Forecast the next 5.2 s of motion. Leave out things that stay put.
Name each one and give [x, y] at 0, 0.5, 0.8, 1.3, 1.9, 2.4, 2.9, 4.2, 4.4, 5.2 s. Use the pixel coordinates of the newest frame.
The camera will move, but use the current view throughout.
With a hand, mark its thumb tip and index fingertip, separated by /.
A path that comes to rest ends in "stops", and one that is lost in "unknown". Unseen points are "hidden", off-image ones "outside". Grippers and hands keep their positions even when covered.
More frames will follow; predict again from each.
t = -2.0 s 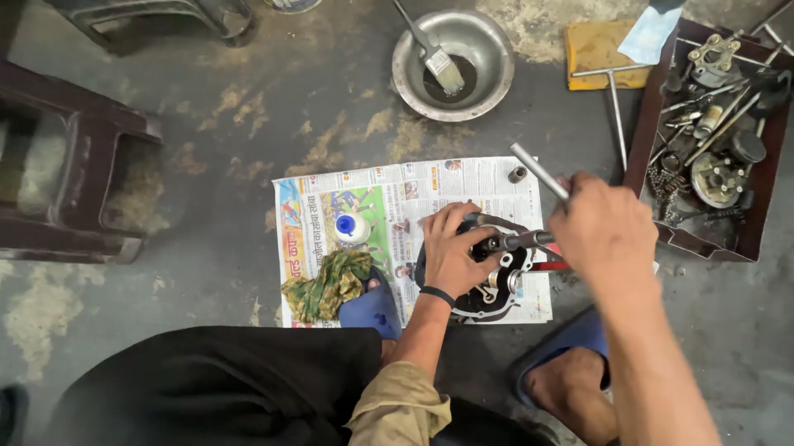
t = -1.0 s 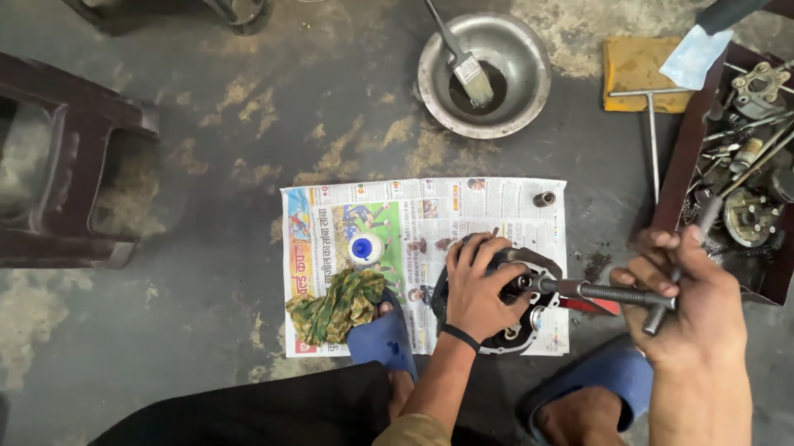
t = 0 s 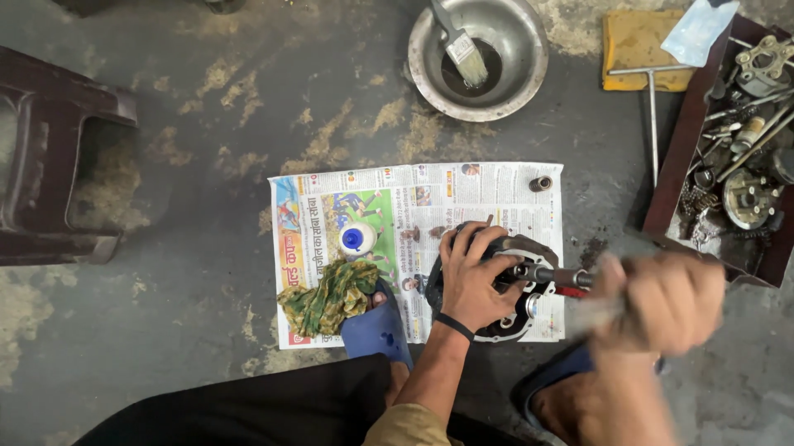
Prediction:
C-shaped valve spring compressor with T-handle: [571, 282] [575, 277] [582, 279] [565, 266] [572, 270] [574, 275] [577, 284] [577, 291] [569, 287] [573, 297]
right hand: [670, 230]/[676, 250] [633, 203]/[618, 229] [586, 237]/[576, 238] [588, 290]/[575, 269] [578, 204]/[570, 228] [696, 310]/[710, 272] [644, 271]/[669, 215] [632, 281]/[636, 294] [641, 272]/[680, 224] [601, 271]/[630, 289]

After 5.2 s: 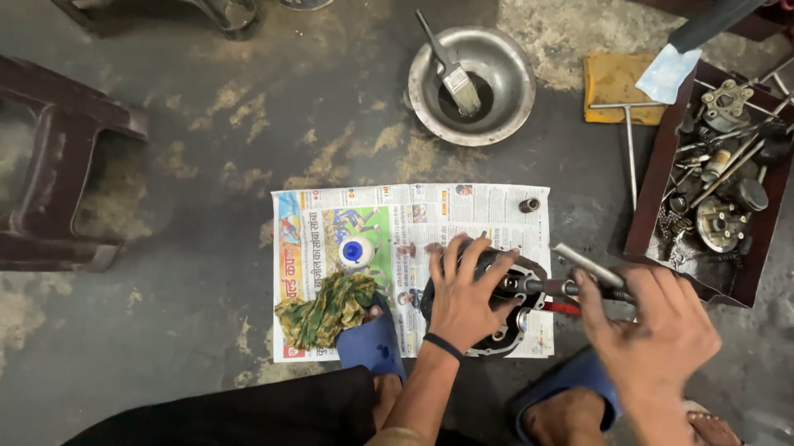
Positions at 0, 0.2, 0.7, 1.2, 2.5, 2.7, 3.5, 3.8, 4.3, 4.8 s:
C-shaped valve spring compressor with T-handle: [564, 295] [564, 296] [576, 298] [575, 302] [569, 297] [581, 312] [603, 348] [620, 350] [617, 326] [735, 381]
engine cylinder head: [486, 301] [487, 295] [489, 273] [487, 271] [493, 289] [501, 313] [517, 382] [539, 391] [497, 327] [502, 331]
left hand: [517, 300]/[512, 260] [514, 299]/[518, 269] [512, 292]/[510, 271] [509, 291]/[509, 270] [512, 295]/[505, 230] [513, 305]/[477, 238] [504, 301]/[453, 264] [499, 295]/[445, 264] [418, 250]/[386, 228] [466, 269]/[426, 250]
right hand: [589, 270]/[615, 286] [602, 265]/[611, 305] [693, 323]/[644, 302] [607, 255]/[584, 260] [694, 284]/[647, 279] [628, 297]/[598, 295] [767, 421]/[747, 361] [631, 362]/[629, 340] [685, 319]/[666, 316] outside

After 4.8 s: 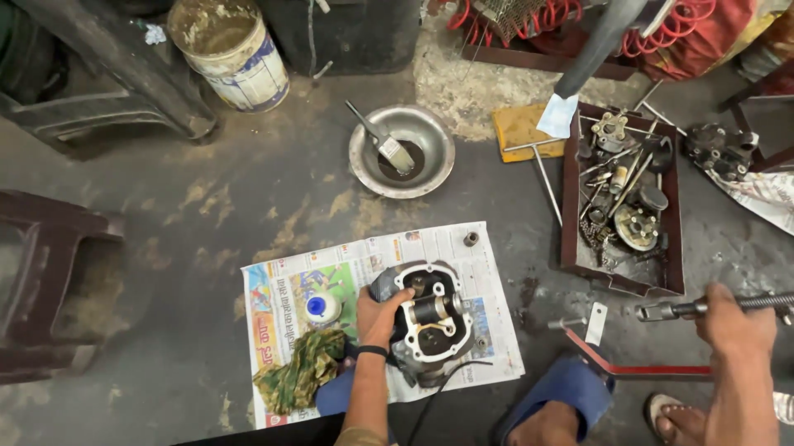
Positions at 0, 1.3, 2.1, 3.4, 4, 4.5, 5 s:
C-shaped valve spring compressor with T-handle: [676, 353] [524, 255] stops
engine cylinder head: [424, 320] [417, 321] [408, 308] stops
green and yellow rag: [298, 372] [298, 372] [405, 268] [288, 362] stops
steel valve spring: [470, 239] [460, 237] hidden [465, 289] [454, 287] [428, 317] [410, 333]
left hand: [410, 292]/[378, 285] [387, 289]/[365, 295] [408, 266]/[412, 260] [430, 305]/[432, 272] [440, 304]/[446, 276] [424, 322]/[430, 312] [414, 334]/[416, 320]
right hand: [714, 287]/[709, 302] [464, 246]/[463, 223] [425, 290]/[418, 278] [476, 289]/[462, 278] [468, 295]/[469, 281] [435, 313]/[428, 308] [454, 309]/[448, 300]

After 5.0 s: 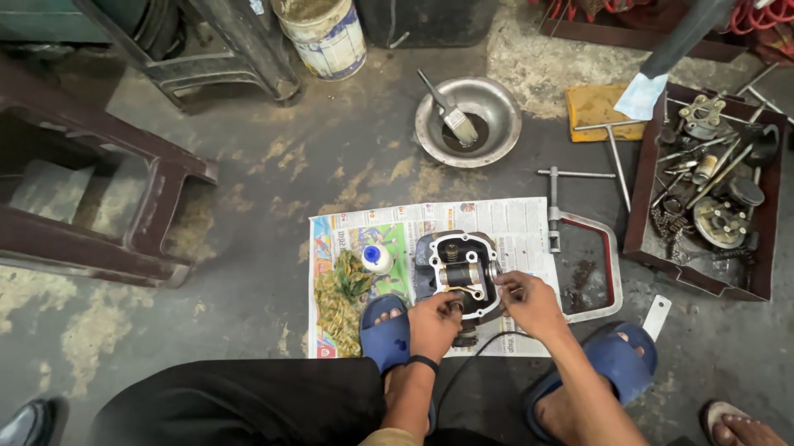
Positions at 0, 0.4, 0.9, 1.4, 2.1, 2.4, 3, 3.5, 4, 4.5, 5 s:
green and yellow rag: [340, 297] [340, 297] [340, 297] [340, 297] [340, 297] [340, 297] [340, 297] [340, 297] [340, 297] [335, 297] [465, 271]
steel valve spring: [454, 307] [461, 304] [464, 300] [467, 295] [475, 295] [479, 291] [471, 297] [462, 302] [454, 306] stops
left hand: [459, 308]/[462, 296] [468, 314]/[464, 297] [467, 315]/[458, 304] [468, 306]/[464, 300] [464, 287]/[461, 291] [470, 286]/[467, 287] [419, 275]/[419, 280] [434, 287]/[431, 288] [429, 280]/[427, 282] [350, 298]/[327, 299] [485, 273]/[477, 258]
right hand: [502, 291]/[497, 282] [535, 296]/[530, 284] [525, 301]/[519, 287] [490, 302]/[482, 293] [480, 293]/[489, 281] [490, 289]/[489, 286] [482, 300]/[487, 290] [459, 317]/[464, 302] [479, 315]/[485, 296] [525, 322]/[527, 312] [516, 274]/[511, 270]

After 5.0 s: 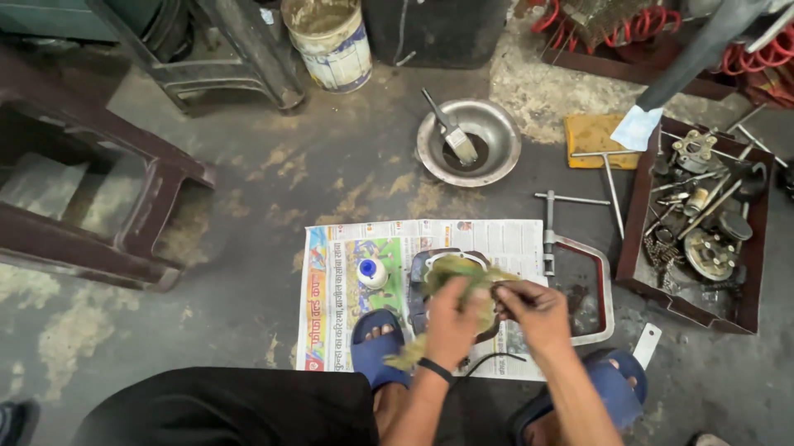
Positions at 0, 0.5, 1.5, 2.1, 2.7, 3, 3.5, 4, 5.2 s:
green and yellow rag: [457, 291] [500, 297] [523, 323] [510, 296] [503, 323] [505, 326] [506, 356] stops
left hand: [474, 292]/[467, 276] [490, 279]/[489, 265] [522, 291]/[519, 290] [524, 318]/[504, 286] [517, 340]/[520, 333] [517, 343]/[518, 338] [512, 335]/[511, 332] [492, 278]/[502, 268] [494, 270]/[509, 259]
right hand: [503, 293]/[499, 289] [494, 286]/[497, 284] [531, 301]/[533, 292] [538, 300]/[535, 294] [506, 279]/[505, 272] [511, 283]/[505, 271] [501, 286]/[495, 272] [509, 281]/[511, 272] [542, 280]/[538, 264]

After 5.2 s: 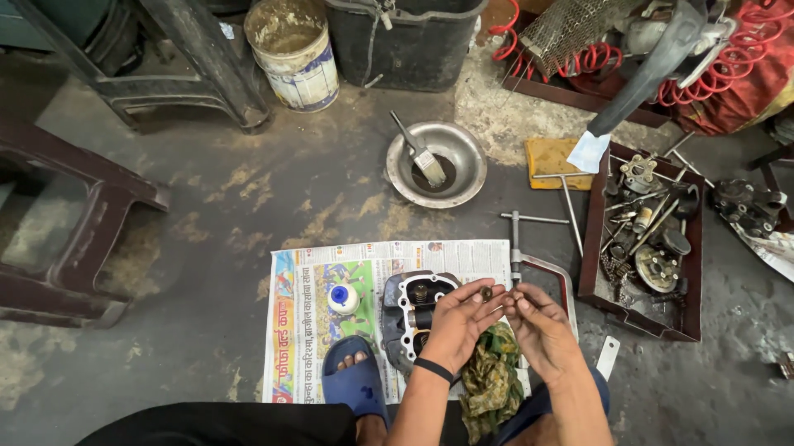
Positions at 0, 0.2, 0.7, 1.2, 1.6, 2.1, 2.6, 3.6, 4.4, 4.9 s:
small round spring retainer: [486, 294] [493, 291] [496, 295] [498, 295] [497, 289] [499, 288] [499, 289] [495, 287] [502, 287] [503, 288]
left hand: [479, 296]/[492, 283] [485, 294]/[494, 281] [487, 296]/[496, 287] [494, 297]/[502, 285] [487, 292]/[497, 280] [492, 290]/[503, 276] [491, 290]/[501, 274] [487, 287]/[496, 275] [495, 290]/[502, 278] [501, 292]/[505, 278]
right hand: [524, 304]/[520, 288] [514, 302]/[511, 288] [509, 303]/[508, 295] [504, 301]/[504, 288] [516, 303]/[519, 283] [537, 298]/[532, 291] [527, 297]/[520, 289] [520, 299]/[511, 290] [511, 297]/[510, 282] [514, 293]/[515, 281]

